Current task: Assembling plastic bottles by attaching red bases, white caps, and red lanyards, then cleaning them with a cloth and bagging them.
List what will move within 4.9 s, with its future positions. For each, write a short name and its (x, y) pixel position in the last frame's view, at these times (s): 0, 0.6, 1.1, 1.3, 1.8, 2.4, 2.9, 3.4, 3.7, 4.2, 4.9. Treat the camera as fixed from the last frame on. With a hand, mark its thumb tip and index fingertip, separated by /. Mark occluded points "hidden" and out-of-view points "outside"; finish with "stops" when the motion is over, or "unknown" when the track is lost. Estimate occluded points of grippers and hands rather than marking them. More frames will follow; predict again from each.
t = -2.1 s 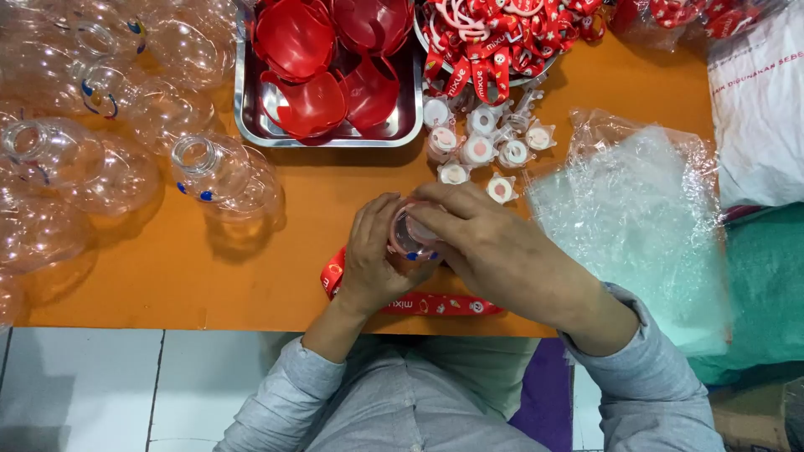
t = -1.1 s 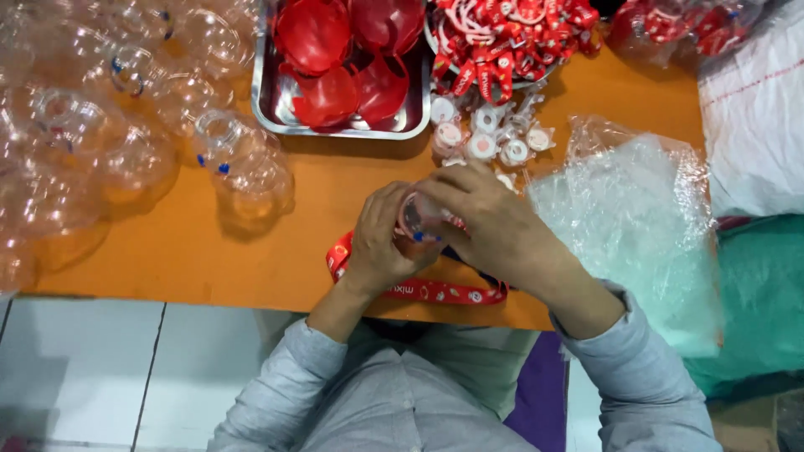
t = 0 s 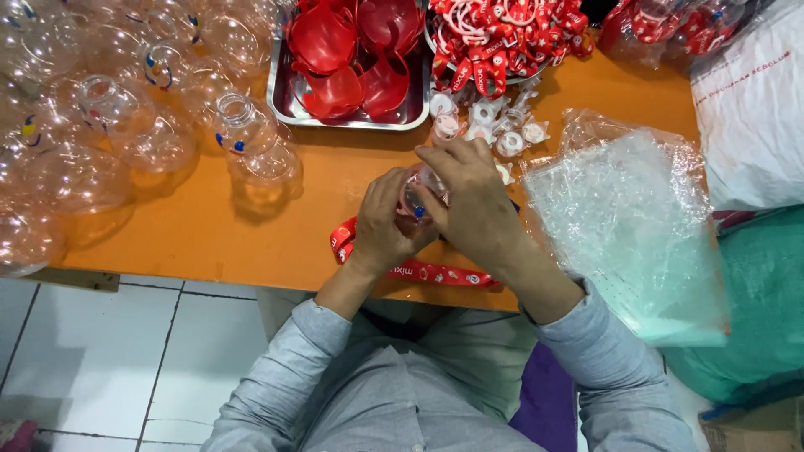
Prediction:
clear plastic bottle with red base: (420, 203) (425, 200) (429, 202) (427, 200) (422, 205) (426, 202) (424, 201) (401, 204) (401, 200) (433, 192) (431, 202)
white and pink bottle cap: (431, 180) (434, 178) (435, 180) (433, 177) (425, 179) (430, 177) (429, 174) (384, 180) (381, 170) (442, 159) (434, 176)
red printed lanyard: (417, 272) (417, 272) (417, 272) (417, 272) (417, 272) (417, 272) (417, 268) (399, 269) (396, 270) (398, 273) (384, 276)
left hand: (443, 221)/(416, 171) (446, 225)/(415, 170) (443, 222)/(415, 174) (439, 221)/(411, 173) (435, 226)/(406, 177) (445, 231)/(409, 174) (385, 233)/(378, 196) (330, 248)/(326, 210) (356, 226)/(357, 190) (357, 222)/(364, 204) (333, 221)/(335, 192)
right hand: (412, 185)/(412, 149) (416, 189)/(432, 137) (411, 197)/(457, 128) (407, 193)/(447, 139) (422, 227)/(459, 177) (450, 229)/(475, 181) (486, 221)/(479, 198) (483, 231)/(499, 203) (447, 238)/(467, 209) (444, 239)/(457, 211) (427, 286)/(424, 274)

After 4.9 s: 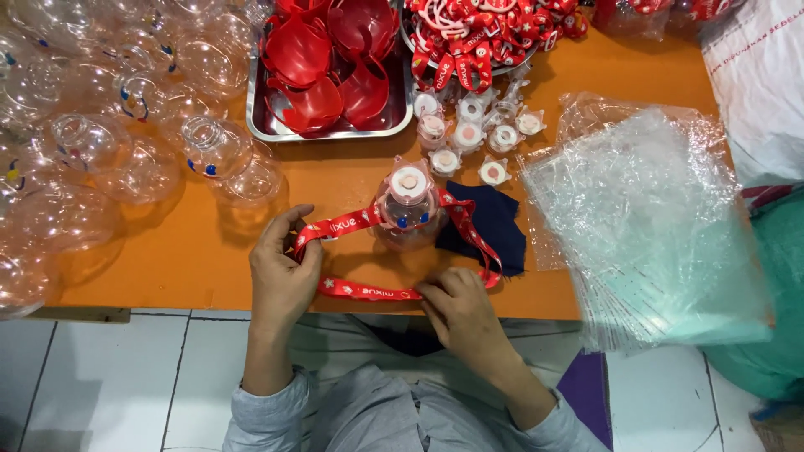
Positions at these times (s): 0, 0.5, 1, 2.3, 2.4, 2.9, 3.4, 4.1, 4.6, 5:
white and pink bottle cap: (408, 182) (408, 182) (408, 182) (411, 184) (410, 186) (419, 180) (414, 185) (423, 192) (421, 184) (424, 185)
red printed lanyard: (374, 293) (408, 292) (385, 142) (406, 244) (409, 243) (410, 237) (412, 249) (414, 243) stops
left hand: (312, 239)/(313, 210) (408, 302)/(413, 274) (321, 175)/(328, 114) (401, 284)/(402, 219) (397, 283)/(404, 222) (384, 260)/(365, 227) (416, 272)/(403, 246) (413, 276)/(408, 245) (409, 252)/(410, 241) (411, 253)/(412, 246)
right hand: (421, 300)/(417, 287) (417, 314)/(406, 291) (482, 129)/(471, 111) (405, 281)/(436, 230) (411, 270)/(434, 230) (425, 253)/(449, 225) (421, 266)/(441, 242) (419, 273)/(426, 249) (417, 262)/(425, 232) (422, 262)/(437, 229)

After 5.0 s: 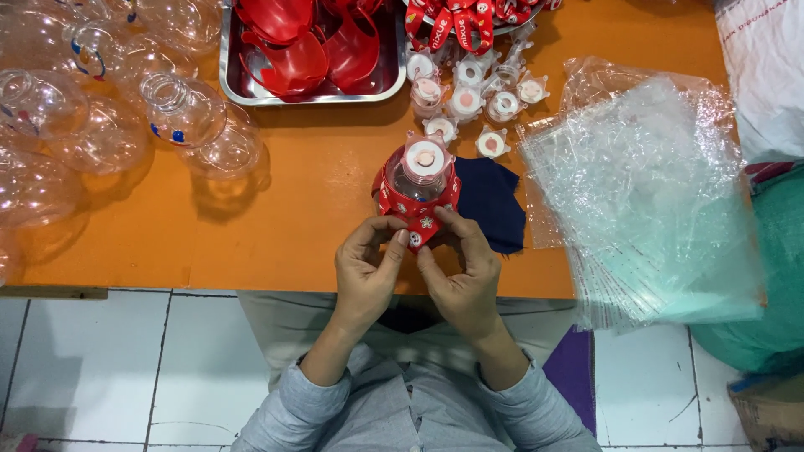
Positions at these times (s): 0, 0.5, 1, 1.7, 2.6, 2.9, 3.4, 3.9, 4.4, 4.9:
left hand: (409, 232)/(409, 224) (407, 227)/(402, 225) (410, 228)/(403, 225) (417, 243)/(408, 215) (386, 232)/(383, 223) (385, 234)/(383, 225) (386, 232)/(374, 213) (367, 221)/(357, 198) (342, 179)/(343, 165) (278, 222)/(294, 229)
right hand: (420, 242)/(438, 207) (425, 239)/(439, 209) (430, 236)/(447, 223) (426, 234)/(450, 239) (458, 239)/(463, 248) (447, 242)/(452, 252) (447, 248)/(455, 254) (463, 242)/(469, 243) (482, 206)/(482, 209) (438, 236)/(463, 272)

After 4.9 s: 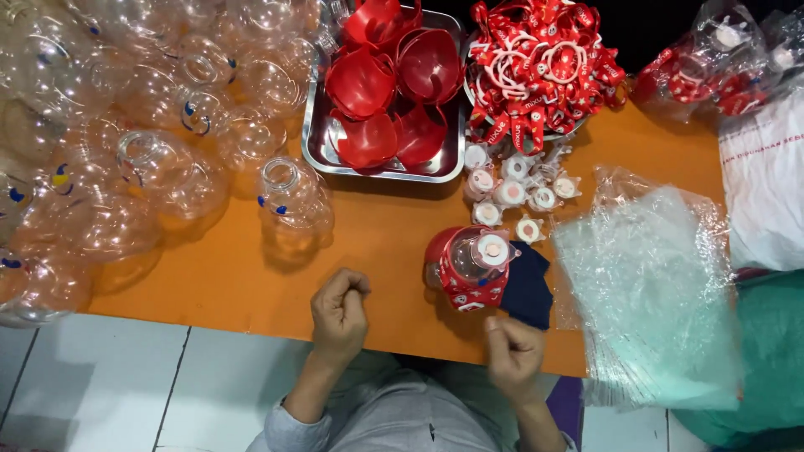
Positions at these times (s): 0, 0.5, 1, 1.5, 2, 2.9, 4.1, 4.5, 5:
clear plastic bag: hidden hidden (687, 282) (688, 276) (734, 331) (673, 386) (357, 223) (393, 244) (382, 236)
left hand: (352, 291)/(367, 301) (433, 332)/(441, 337) (626, 448)/(637, 331) (633, 326)/(609, 263) (678, 358)/(649, 263) (596, 377)/(581, 377) (308, 306)/(303, 301) (348, 323)/(330, 299) (349, 316)/(309, 283)
right hand: (489, 322)/(508, 358) (484, 344)/(494, 355) (597, 321)/(696, 306) (612, 320)/(629, 291) (743, 398)/(714, 366) (702, 348)/(699, 355) (511, 354)/(501, 325) (418, 334)/(407, 330) (464, 307)/(577, 236)

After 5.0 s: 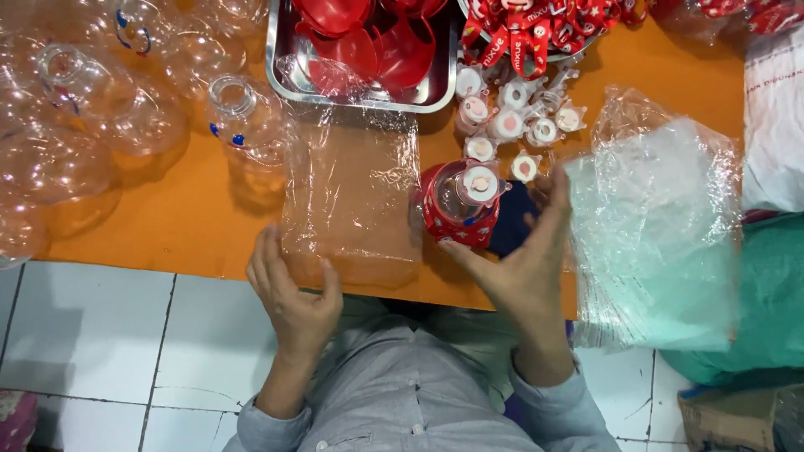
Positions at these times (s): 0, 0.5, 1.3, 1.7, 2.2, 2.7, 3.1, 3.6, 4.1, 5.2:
clear plastic bottle with red base: (460, 201) (488, 197) (479, 258) (470, 253) (484, 235) (507, 215) (494, 213) (490, 201) (484, 201) (493, 168)
white and pink bottle cap: (480, 183) (534, 192) (546, 283) (512, 284) (559, 260) (572, 264) (528, 264) (556, 228) (531, 243) (529, 177)
red printed lanyard: (459, 229) (469, 207) (465, 263) (443, 252) (474, 237) (499, 219) (478, 205) (484, 200) (476, 208) (464, 166)
clear plastic bag: (352, 169) (369, 176) (399, 154) (401, 153) (428, 139) (449, 149) (452, 161) (451, 146) (461, 145) (487, 164)
left hand: (323, 259)/(275, 223) (341, 245)/(337, 223) (404, 226)/(402, 226) (436, 256)/(427, 255) (428, 265)/(406, 245) (437, 268)/(439, 274) (469, 280)/(464, 287) (464, 251)/(451, 238) (449, 237)/(444, 235) (464, 201)/(442, 202)
right hand: (443, 245)/(571, 162) (457, 229)/(510, 177) (500, 329)/(515, 226) (457, 304)/(492, 221) (460, 280)/(527, 204) (467, 241)/(529, 209) (459, 224)/(538, 198) (466, 219)/(521, 183) (502, 231)/(515, 201) (494, 198)/(538, 125)

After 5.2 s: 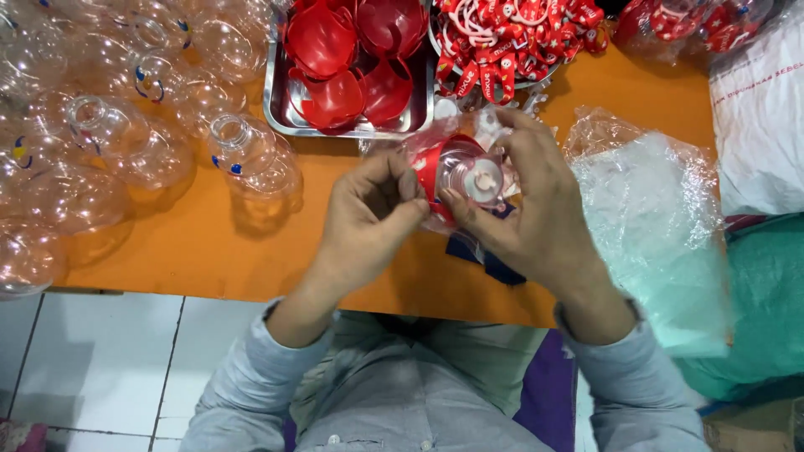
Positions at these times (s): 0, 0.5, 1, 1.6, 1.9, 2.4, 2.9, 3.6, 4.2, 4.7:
clear plastic bottle with red base: (455, 176) (428, 202) (429, 206) (404, 195) (386, 203) (361, 214) (360, 211) (361, 211) (359, 212) (351, 209)
white and pink bottle cap: (482, 180) (440, 176) (433, 185) (397, 160) (386, 173) (346, 196) (344, 197) (345, 196) (342, 196) (335, 195)
red printed lanyard: (430, 176) (420, 220) (428, 224) (405, 205) (388, 213) (367, 223) (365, 222) (365, 222) (364, 221) (357, 219)
clear plastic bag: (442, 169) (424, 190) (432, 192) (409, 177) (396, 186) (369, 197) (369, 196) (369, 196) (365, 196) (358, 195)
white and pink bottle cap: (443, 171) (443, 171) (443, 171) (443, 171) (443, 171) (443, 171) (424, 193) (444, 187) (447, 189) (449, 190)
left hand: (426, 203)/(404, 204) (394, 169)/(394, 158) (389, 175)/(397, 155) (366, 145)/(369, 109) (355, 158)/(357, 120) (308, 202)/(304, 159) (306, 205)/(301, 170) (308, 204)/(304, 170) (302, 202)/(297, 171) (295, 203)/(289, 171)
right hand: (449, 197)/(483, 134) (418, 191)/(463, 172) (467, 220)/(463, 144) (472, 163)/(467, 96) (470, 172)/(455, 112) (469, 149)/(452, 136) (411, 212)/(422, 197) (445, 189)/(447, 178) (430, 168)/(441, 140) (460, 137)/(472, 130)

